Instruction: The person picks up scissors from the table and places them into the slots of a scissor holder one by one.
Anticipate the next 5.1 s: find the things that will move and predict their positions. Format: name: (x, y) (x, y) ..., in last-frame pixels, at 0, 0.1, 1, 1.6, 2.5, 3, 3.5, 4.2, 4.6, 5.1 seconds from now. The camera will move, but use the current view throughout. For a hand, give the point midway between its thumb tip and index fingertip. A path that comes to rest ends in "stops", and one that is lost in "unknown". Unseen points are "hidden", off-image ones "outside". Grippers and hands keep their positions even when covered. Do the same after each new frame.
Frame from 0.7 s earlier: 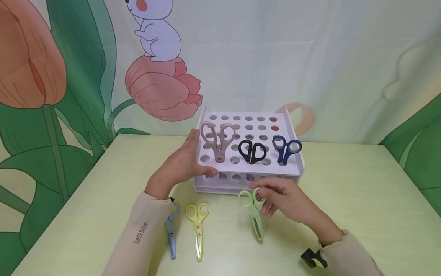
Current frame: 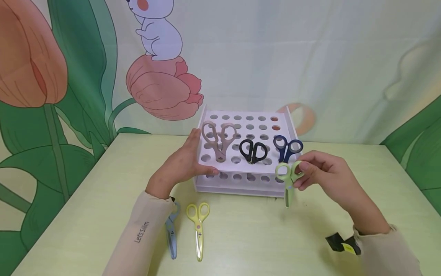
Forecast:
light green scissors: (289, 181) (294, 178) (320, 138) (307, 125) (290, 134) (281, 138) (278, 141) (275, 143) stops
right hand: (291, 164) (296, 161) (329, 131) (315, 119) (294, 128) (285, 136) (286, 137) (314, 130) (262, 164) (228, 178)

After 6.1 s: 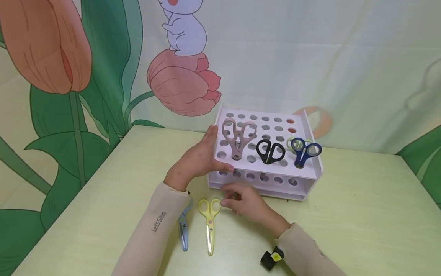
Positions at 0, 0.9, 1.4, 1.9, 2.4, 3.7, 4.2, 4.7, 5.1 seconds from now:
yellow scissors: (210, 222) (217, 235) (224, 226) (241, 217) (260, 188) (293, 117) (276, 128) (271, 137) (267, 140)
right hand: (221, 192) (226, 217) (233, 211) (241, 193) (263, 172) (309, 110) (282, 120) (276, 132) (273, 138)

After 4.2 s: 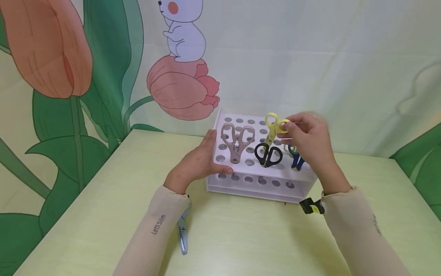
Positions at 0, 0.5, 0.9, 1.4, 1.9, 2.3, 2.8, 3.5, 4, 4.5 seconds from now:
yellow scissors: (274, 131) (269, 140) (265, 143) stops
right hand: (279, 124) (273, 135) (271, 142) (278, 135) (301, 136) (302, 145) (294, 157) (291, 159) stops

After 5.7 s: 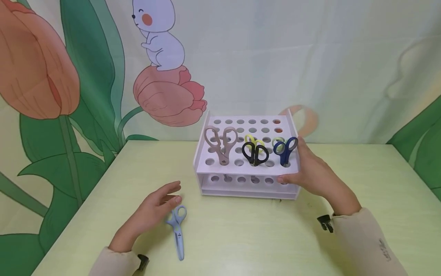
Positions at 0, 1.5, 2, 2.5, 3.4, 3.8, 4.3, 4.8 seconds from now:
light blue scissors: (177, 229) (181, 224) (181, 216) (176, 203) (170, 195) (173, 179) (178, 165) (185, 154)
left hand: (185, 186) (176, 214) (175, 205) (171, 190) (168, 182) (170, 172) (173, 157) (179, 146)

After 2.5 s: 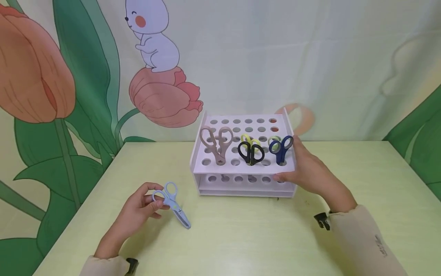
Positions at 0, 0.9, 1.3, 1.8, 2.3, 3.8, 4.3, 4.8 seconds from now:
light blue scissors: (173, 204) (167, 196) (169, 180) (175, 166) (181, 156) (192, 128) (212, 129) (215, 134)
left hand: (169, 191) (165, 183) (167, 173) (169, 158) (176, 147) (185, 123) (205, 124) (210, 132)

